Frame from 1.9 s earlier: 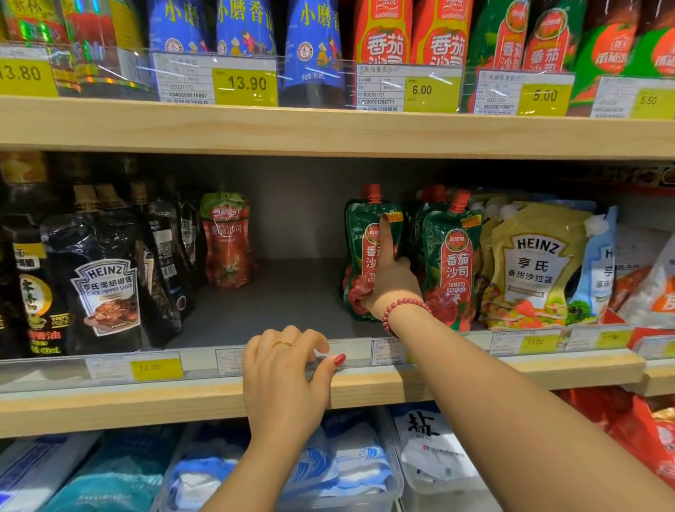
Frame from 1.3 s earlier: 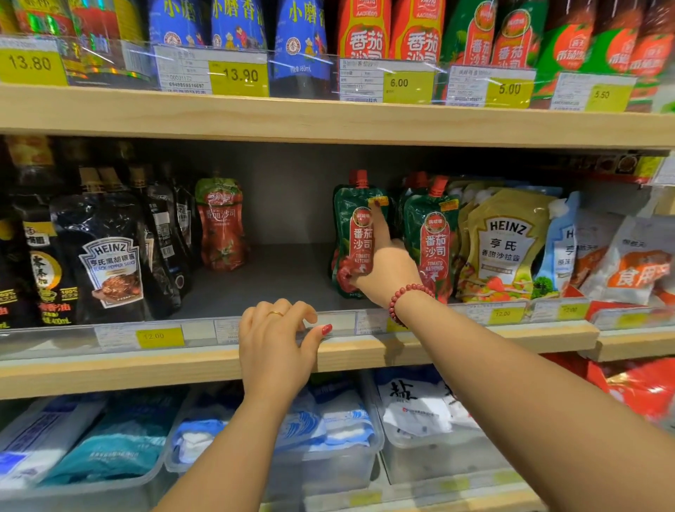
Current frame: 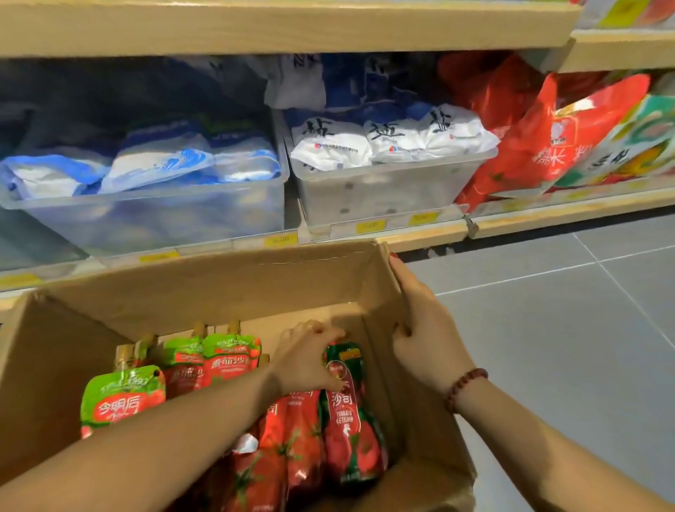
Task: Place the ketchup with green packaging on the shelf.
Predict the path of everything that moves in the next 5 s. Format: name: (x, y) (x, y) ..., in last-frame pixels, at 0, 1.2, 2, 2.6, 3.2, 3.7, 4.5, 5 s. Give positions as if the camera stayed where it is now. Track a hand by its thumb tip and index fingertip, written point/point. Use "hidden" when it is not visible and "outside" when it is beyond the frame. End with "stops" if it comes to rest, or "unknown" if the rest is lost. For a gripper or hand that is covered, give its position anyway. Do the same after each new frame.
green ketchup pouch with red cap: (349, 414) (347, 366) (263, 56) outside outside outside outside outside
left hand: (343, 382)/(344, 326) (348, 347)/(367, 303) outside outside outside outside outside (134, 58)/outside
right hand: (382, 313)/(385, 247) (376, 314)/(391, 258) (247, 148)/outside outside outside outside outside (138, 22)/outside

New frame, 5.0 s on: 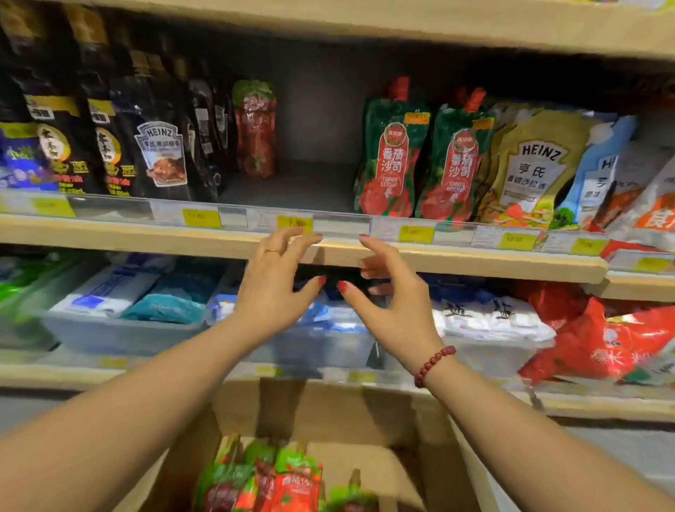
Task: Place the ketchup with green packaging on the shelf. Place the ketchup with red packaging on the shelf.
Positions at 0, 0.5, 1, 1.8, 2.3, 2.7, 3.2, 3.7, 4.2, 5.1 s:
red ketchup pouch with green top: (221, 489) outside outside (232, 388) (226, 258) (234, 172) (268, 142) (273, 165) (292, 154) (295, 146)
left hand: (320, 280)/(317, 240) (185, 480)/(194, 422) (163, 494)/(190, 440) (188, 435)/(197, 370) (196, 316)/(190, 214) (222, 218)/(197, 119) (271, 181)/(249, 91) (272, 204)/(258, 110) (291, 191)/(280, 108) (279, 164)/(281, 147)
right hand: (341, 283)/(357, 238) outside/(248, 453) outside/(205, 496) (228, 390)/(220, 334) (211, 245)/(203, 183) (287, 204)/(291, 207) (281, 207)/(305, 227) (282, 210)/(302, 225) (281, 214)/(301, 227) (284, 205)/(302, 223)

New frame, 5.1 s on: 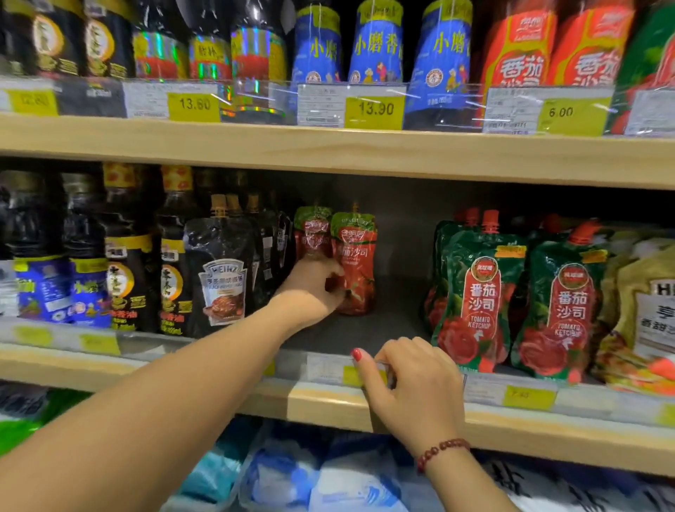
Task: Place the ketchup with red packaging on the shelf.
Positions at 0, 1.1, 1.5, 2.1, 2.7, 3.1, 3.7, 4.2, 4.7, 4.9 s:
red ketchup pouch with green top: hidden outside outside outside outside (307, 426) (336, 260) (360, 290) (356, 284) (360, 277)
left hand: (344, 290)/(346, 270) outside outside outside outside outside/(325, 374) (350, 319)/(341, 232) (351, 344)/(367, 258) (350, 335)/(358, 251) (355, 323)/(361, 243)
right hand: (357, 351)/(378, 375) outside outside outside outside/(316, 511) (339, 403)/(331, 326) (382, 373)/(404, 384) stops

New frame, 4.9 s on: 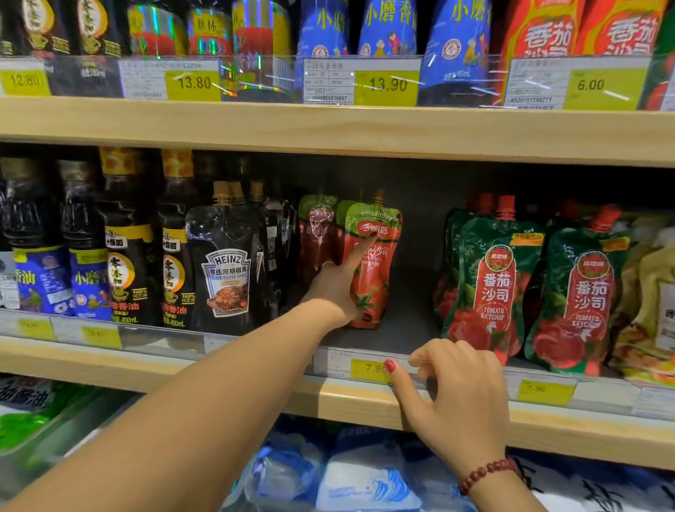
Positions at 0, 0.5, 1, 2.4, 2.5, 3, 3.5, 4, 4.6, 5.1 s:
red ketchup pouch with green top: hidden hidden hidden outside outside outside outside outside (330, 367) (320, 256)
left hand: (364, 312)/(370, 230) (360, 309)/(367, 231) (367, 310)/(362, 228) outside outside outside outside outside (349, 429)/(349, 287) (341, 306)/(330, 211)
right hand: (391, 362)/(413, 372) (390, 363)/(411, 368) (392, 362)/(414, 368) outside outside outside outside outside/(347, 477) (325, 369)/(349, 262) (415, 371)/(443, 395)

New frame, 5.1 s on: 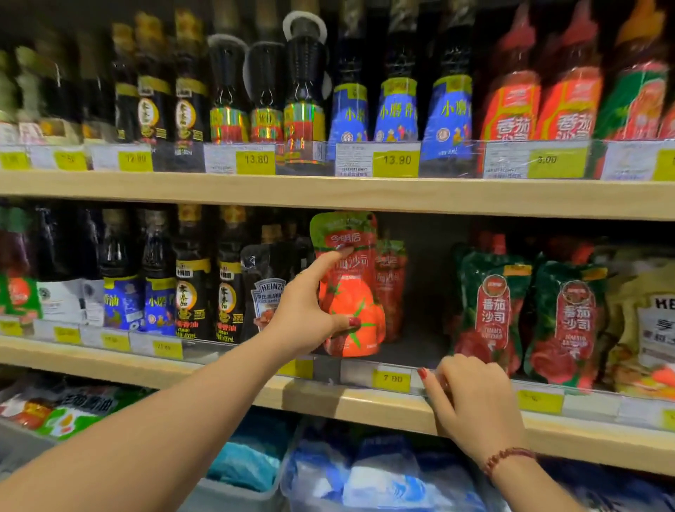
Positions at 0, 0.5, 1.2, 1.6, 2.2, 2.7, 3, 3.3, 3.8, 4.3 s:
red ketchup pouch with green top: (348, 284) (339, 300) (336, 293) (335, 289) (335, 284) (336, 281) (336, 280) (337, 274) stops
left hand: (363, 322)/(354, 249) (342, 327)/(344, 267) (338, 333)/(315, 280) (344, 316)/(335, 267) (328, 317)/(334, 259) (327, 313)/(334, 261) (343, 312)/(337, 272) (341, 318)/(340, 310) (290, 497)/(290, 465) outside
right hand: (425, 379)/(448, 398) (419, 376)/(442, 392) (421, 372)/(441, 391) (422, 370)/(443, 390) (423, 369)/(442, 388) (422, 369)/(443, 388) (424, 368)/(443, 388) (423, 366)/(443, 387) (408, 427)/(407, 402) outside

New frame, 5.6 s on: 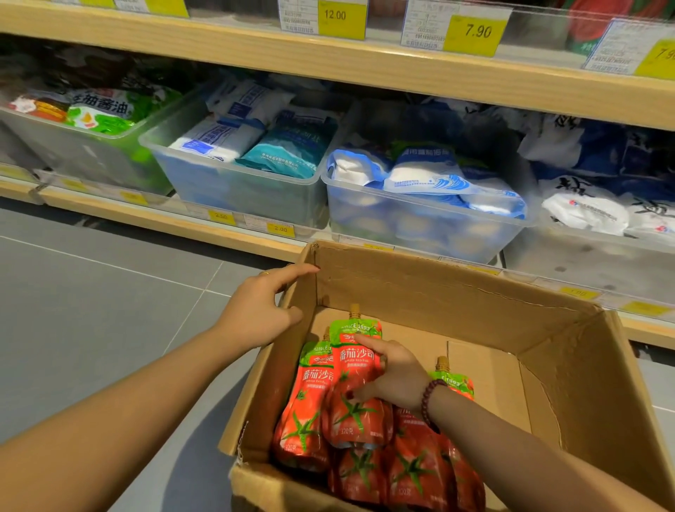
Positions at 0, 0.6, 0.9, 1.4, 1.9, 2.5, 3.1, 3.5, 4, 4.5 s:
red ketchup pouch with green top: (356, 382) (395, 217) outside outside outside outside outside outside outside outside
left hand: (304, 302)/(319, 266) (355, 213)/(346, 137) (439, 128)/outside outside outside outside outside outside outside (335, 173)/(333, 136)
right hand: (349, 402)/(351, 337) (387, 262)/(411, 165) (419, 83)/outside outside outside/(525, 37) outside/(532, 27) outside/(530, 31) outside/(528, 37) outside/(525, 40) (471, 56)/(468, 31)

